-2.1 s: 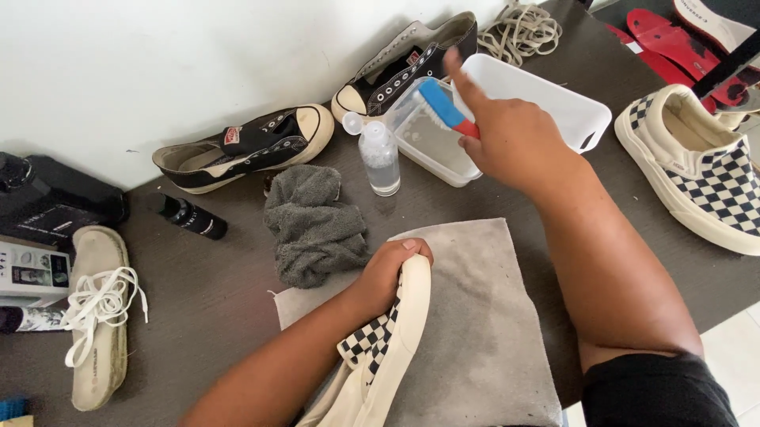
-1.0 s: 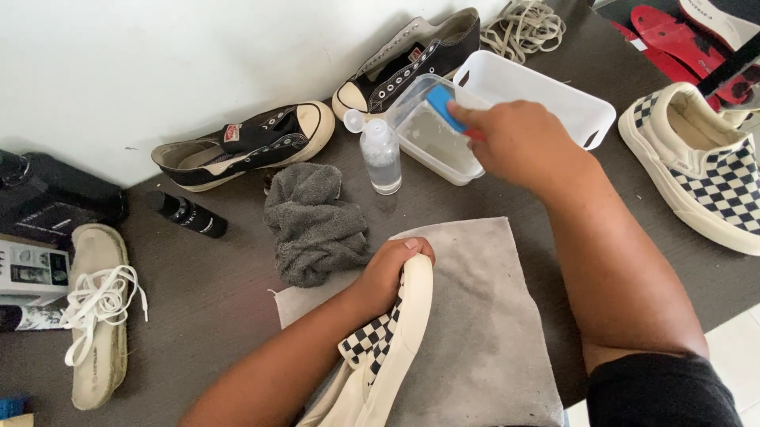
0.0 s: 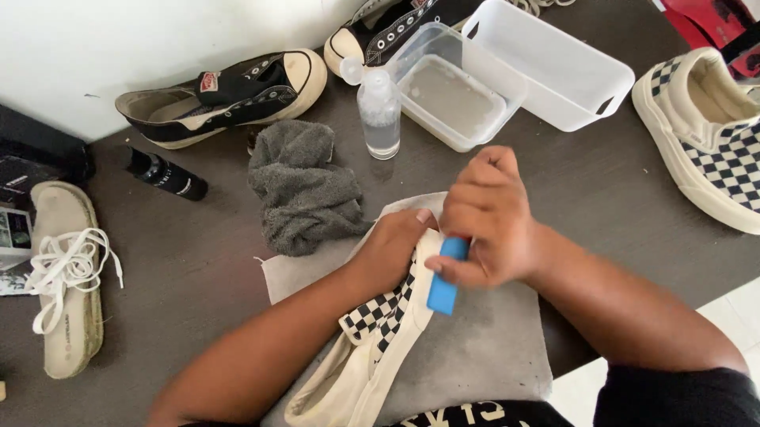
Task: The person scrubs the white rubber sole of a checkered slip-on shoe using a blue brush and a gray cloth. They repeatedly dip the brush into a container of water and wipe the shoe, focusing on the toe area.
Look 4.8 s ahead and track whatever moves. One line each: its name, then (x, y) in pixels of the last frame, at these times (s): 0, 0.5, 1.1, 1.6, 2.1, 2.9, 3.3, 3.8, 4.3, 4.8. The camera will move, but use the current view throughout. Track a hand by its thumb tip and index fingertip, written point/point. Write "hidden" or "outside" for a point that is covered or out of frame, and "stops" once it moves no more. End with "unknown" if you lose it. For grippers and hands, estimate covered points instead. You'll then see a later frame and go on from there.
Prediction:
blue and red scrub brush: (452, 253) (454, 237) (462, 259) (466, 262) (447, 338) (457, 315) (448, 353) (456, 310) (465, 283) (429, 365)
right hand: (427, 259)/(458, 236) (439, 230)/(457, 226) (446, 260)/(461, 256) (458, 232)/(475, 231) (436, 303)/(456, 298) (450, 277)/(467, 277) (448, 302)/(461, 300) (449, 280)/(464, 281) (459, 259)/(476, 261) (445, 286)/(465, 289)

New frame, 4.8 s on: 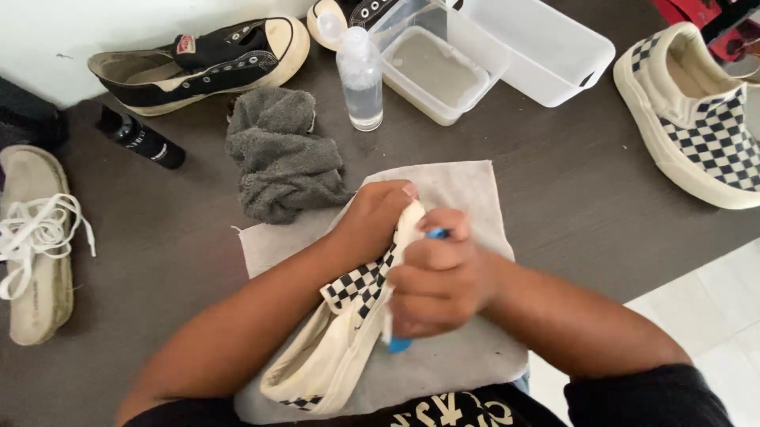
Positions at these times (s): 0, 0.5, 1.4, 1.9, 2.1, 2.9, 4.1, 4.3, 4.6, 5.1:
blue and red scrub brush: (404, 323) (435, 254) (449, 221) (423, 296) (418, 306) (446, 228) (438, 258) (424, 294) (422, 297) (445, 227)
left hand: (411, 188)/(411, 218) (410, 188)/(412, 217) (410, 193)/(413, 223) (415, 190)/(423, 220) (409, 189)/(411, 223) (411, 190)/(413, 221) (415, 198)/(419, 225) (423, 205)/(425, 222) (418, 196)/(434, 218) (421, 202)/(423, 226)
right hand: (421, 244)/(441, 249) (429, 224)/(444, 230) (443, 202)/(452, 213) (414, 244)/(427, 253) (407, 264)/(429, 265) (438, 204)/(463, 213) (428, 211)/(445, 222) (410, 234)/(432, 243) (404, 240)/(429, 249) (428, 202)/(452, 212)

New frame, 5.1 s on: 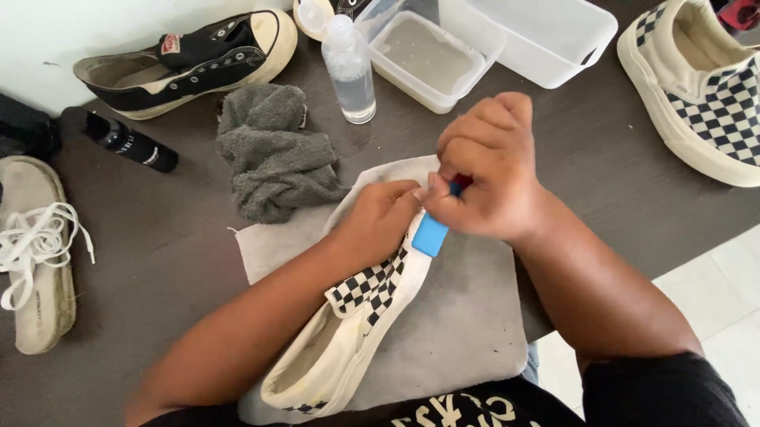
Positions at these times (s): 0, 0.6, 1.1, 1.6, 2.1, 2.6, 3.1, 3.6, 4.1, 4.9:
blue and red scrub brush: (437, 219) (434, 231) (406, 316) (439, 215) (413, 304) (423, 261) (421, 273) (427, 261) (435, 215) (414, 268)
left hand: (413, 194)/(417, 219) (408, 186)/(417, 214) (407, 187)/(410, 216) (405, 184)/(409, 215) (405, 184)/(406, 215) (405, 183)/(403, 215) (403, 182)/(402, 215) (406, 183)/(407, 215) (403, 187)/(411, 215) (409, 189)/(411, 218)
right hand: (419, 194)/(444, 204) (426, 199)/(446, 212) (426, 257)/(424, 257) (434, 189)/(450, 207) (413, 250)/(434, 255) (426, 220)/(444, 231) (426, 221)/(440, 236) (423, 213)/(439, 224) (437, 179)/(449, 196) (407, 211)/(432, 223)

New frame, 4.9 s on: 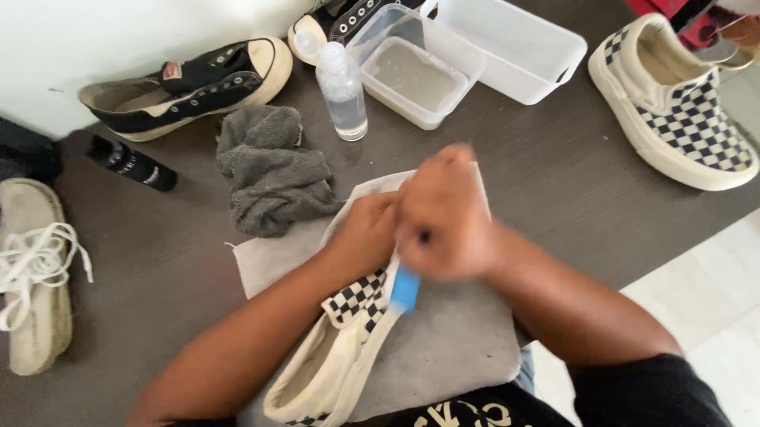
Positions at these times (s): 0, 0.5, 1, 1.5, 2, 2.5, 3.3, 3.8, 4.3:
blue and red scrub brush: (407, 275) (435, 207) (405, 289) (439, 206) (414, 306) (433, 224) (407, 309) (434, 222) (404, 329)
right hand: (399, 222)/(423, 232) (435, 176)/(454, 190) (401, 221)/(425, 238) (435, 173)/(454, 192) (412, 258)/(426, 272) (428, 194)/(449, 212) (418, 261)/(437, 265) (437, 199)/(452, 213) (401, 275)/(425, 283)

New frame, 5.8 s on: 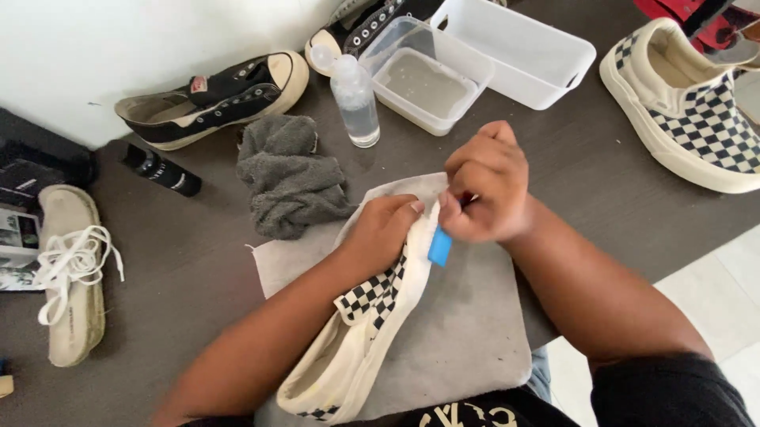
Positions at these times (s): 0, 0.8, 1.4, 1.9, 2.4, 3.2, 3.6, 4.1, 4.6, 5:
blue and red scrub brush: (444, 231) (422, 300) (431, 251) (416, 314) (442, 230) (416, 311) (421, 294) (428, 243) (411, 310) (426, 264)
left hand: (411, 200)/(411, 229) (413, 204)/(413, 233) (416, 207)/(422, 226) (406, 206)/(418, 227) (408, 203)/(414, 228) (409, 200)/(412, 227) (409, 203)/(412, 227) (410, 203)/(425, 222) (408, 204)/(425, 221) (407, 203)/(415, 227)
right hand: (436, 213)/(456, 217) (407, 267)/(434, 264) (420, 225)/(441, 238) (411, 261)/(432, 273) (441, 205)/(456, 219) (419, 264)/(434, 269) (417, 248)/(435, 257) (428, 212)/(447, 225) (409, 257)/(429, 269) (417, 225)/(442, 236)

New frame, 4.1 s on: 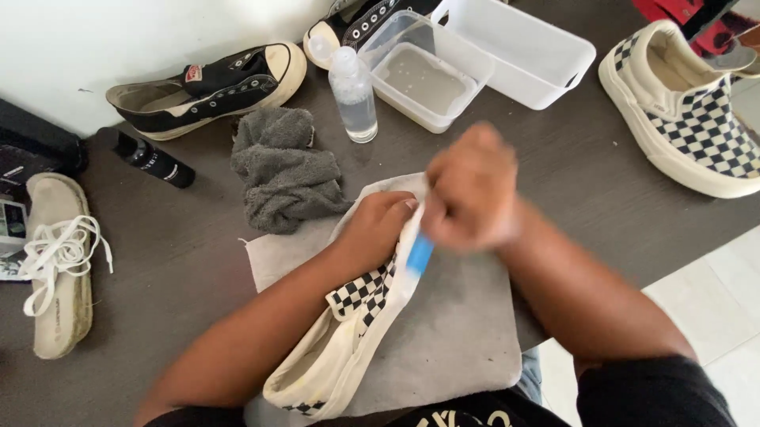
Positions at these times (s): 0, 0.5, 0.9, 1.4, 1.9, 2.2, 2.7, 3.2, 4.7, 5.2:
blue and red scrub brush: (424, 240) (406, 307) (422, 261) (419, 270) (423, 277) (412, 317) (428, 246) (396, 327) (423, 262) (448, 182)
left hand: (407, 200)/(421, 220) (405, 201)/(421, 219) (404, 200)/(412, 225) (405, 200)/(411, 225) (404, 200)/(409, 227) (403, 203)/(418, 220) (406, 201)/(407, 227) (405, 202)/(421, 216) (400, 196)/(405, 224) (381, 180)/(393, 214)
right hand: (425, 209)/(443, 222) (405, 253)/(425, 266) (413, 221)/(438, 233) (418, 237)/(438, 246) (421, 233)/(444, 241) (405, 274)/(425, 278) (418, 219)/(445, 233) (389, 280)/(412, 285) (418, 221)/(444, 229) (464, 189)/(467, 182)

